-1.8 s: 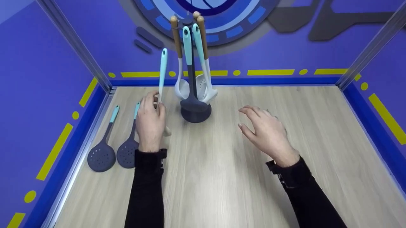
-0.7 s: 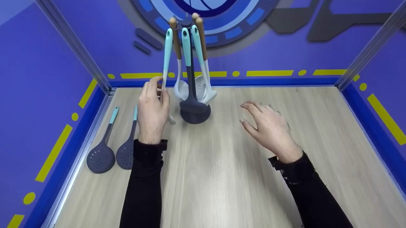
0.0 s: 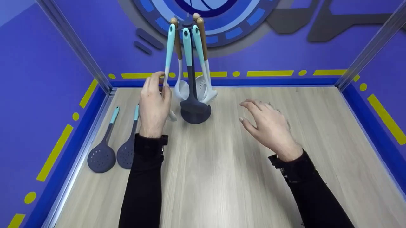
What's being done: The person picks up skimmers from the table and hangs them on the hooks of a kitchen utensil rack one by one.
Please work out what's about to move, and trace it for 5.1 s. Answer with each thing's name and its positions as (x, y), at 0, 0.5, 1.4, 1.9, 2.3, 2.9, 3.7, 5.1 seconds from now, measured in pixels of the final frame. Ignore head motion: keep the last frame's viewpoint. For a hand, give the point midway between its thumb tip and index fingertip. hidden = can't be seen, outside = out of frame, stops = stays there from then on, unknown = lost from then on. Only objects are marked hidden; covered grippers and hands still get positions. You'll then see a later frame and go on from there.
white skimmer with teal handle: (167, 75) (170, 75) (174, 74) (176, 74) (176, 74) (176, 74) (176, 74) (175, 65)
left hand: (169, 81) (172, 82) (177, 83) (177, 85) (177, 87) (176, 91) (174, 99) (171, 105)
right hand: (243, 114) (241, 114) (239, 113) (236, 112) (230, 108) (216, 98) (203, 89) (194, 66)

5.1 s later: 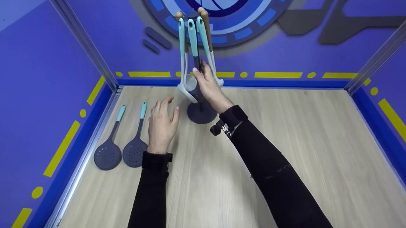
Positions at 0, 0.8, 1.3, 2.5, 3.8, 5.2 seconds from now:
white skimmer with teal handle: (183, 65) (187, 69) (187, 69) (214, 76) (254, 96) (256, 97)
dark utensil rack with hanging utensils: (198, 72) (200, 74) (200, 74) (222, 81) (248, 97) (251, 98)
dark skimmer with teal handle: (138, 135) (138, 135) (138, 135) (138, 135) (138, 135) (144, 128)
left hand: (178, 105) (179, 106) (178, 106) (183, 104) (145, 119) (141, 129)
right hand: (201, 66) (201, 71) (203, 71) (224, 76) (249, 96) (256, 97)

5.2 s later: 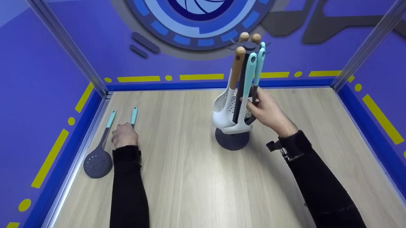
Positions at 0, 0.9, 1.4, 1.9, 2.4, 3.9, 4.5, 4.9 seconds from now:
dark skimmer with teal handle: (131, 134) (141, 124) (155, 111) (169, 100) (179, 89) (203, 75) stops
left hand: (132, 134) (143, 120) (158, 109) (172, 100) (179, 93) (204, 79) (207, 78) (207, 79)
right hand: (244, 98) (248, 102) (251, 106) (260, 107) (266, 107) (273, 110) (276, 111) (279, 113)

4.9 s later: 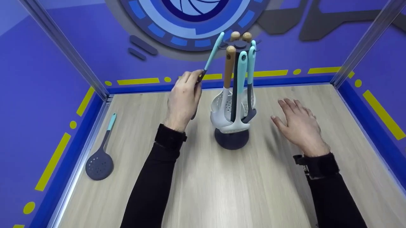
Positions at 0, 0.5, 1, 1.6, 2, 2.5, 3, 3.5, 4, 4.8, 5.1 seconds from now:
left hand: (204, 79) (206, 82) (207, 83) (207, 86) (205, 89) (198, 92) (186, 98) (173, 102) (164, 105) (150, 111) (144, 113)

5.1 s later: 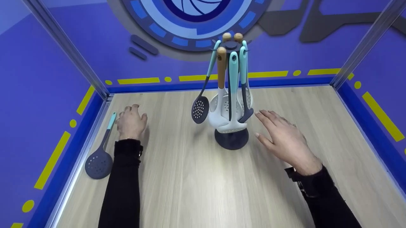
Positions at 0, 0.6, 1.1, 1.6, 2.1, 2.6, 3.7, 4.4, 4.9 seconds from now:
dark skimmer with teal handle: (102, 146) (102, 146) (102, 146) (102, 146) (103, 145) (103, 144) (112, 127) (121, 108) (135, 100)
left hand: (144, 112) (134, 117) (125, 121) (121, 127) (115, 132) (113, 135) (122, 117) (130, 103) (142, 96)
right hand: (260, 126) (257, 126) (254, 127) (252, 130) (251, 130) (250, 130) (250, 127) (250, 122) (250, 120)

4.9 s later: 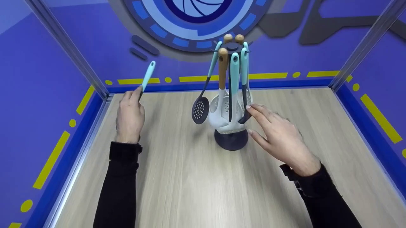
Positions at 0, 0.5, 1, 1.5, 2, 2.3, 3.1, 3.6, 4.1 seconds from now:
dark skimmer with teal handle: (136, 100) (144, 95) (152, 90) (163, 89) (172, 90) (179, 90) (187, 89) (194, 90) (200, 92)
left hand: (142, 96) (151, 92) (158, 89) (168, 89) (178, 89) (183, 89) (191, 88) (197, 90) (203, 92)
right hand: (250, 121) (250, 119) (251, 117) (251, 115) (251, 111) stops

